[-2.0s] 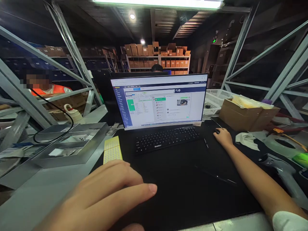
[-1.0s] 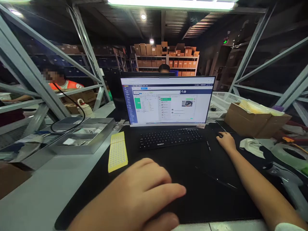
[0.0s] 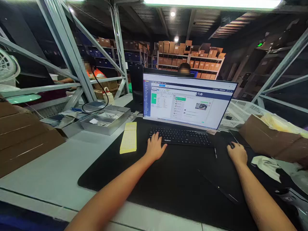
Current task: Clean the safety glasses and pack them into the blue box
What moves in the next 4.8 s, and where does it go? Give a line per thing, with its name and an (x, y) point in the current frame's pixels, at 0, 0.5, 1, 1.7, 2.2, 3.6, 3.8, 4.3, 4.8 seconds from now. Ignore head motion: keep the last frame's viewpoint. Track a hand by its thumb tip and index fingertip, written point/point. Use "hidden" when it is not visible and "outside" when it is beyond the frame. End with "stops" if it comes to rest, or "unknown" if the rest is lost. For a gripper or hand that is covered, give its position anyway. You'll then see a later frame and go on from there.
left hand: (165, 143)/(161, 137) (163, 145)/(162, 137) (163, 145)/(162, 137) (163, 144)/(163, 138) (156, 134)/(156, 132) (132, 147)/(129, 140) (132, 150)/(129, 140) (131, 150)/(128, 140) (131, 146)/(128, 138)

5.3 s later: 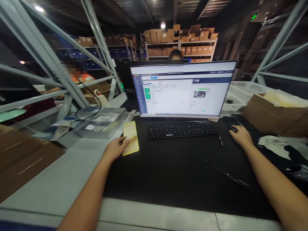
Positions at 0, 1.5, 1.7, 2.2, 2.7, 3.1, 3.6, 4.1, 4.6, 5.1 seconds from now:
left hand: (129, 140)/(126, 139) (131, 150)/(128, 141) (131, 152)/(128, 141) (131, 152)/(129, 140) (130, 151)/(128, 140) (135, 150)/(129, 140) (138, 147)/(130, 141) (137, 142)/(129, 138) (133, 140)/(130, 142) (138, 145)/(131, 140)

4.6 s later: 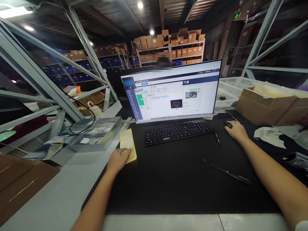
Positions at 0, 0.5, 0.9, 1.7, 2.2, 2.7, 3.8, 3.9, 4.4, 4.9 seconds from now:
left hand: (130, 148)/(127, 150) (135, 152)/(128, 147) (132, 152)/(128, 148) (130, 148)/(127, 151) (133, 150)/(126, 147) stops

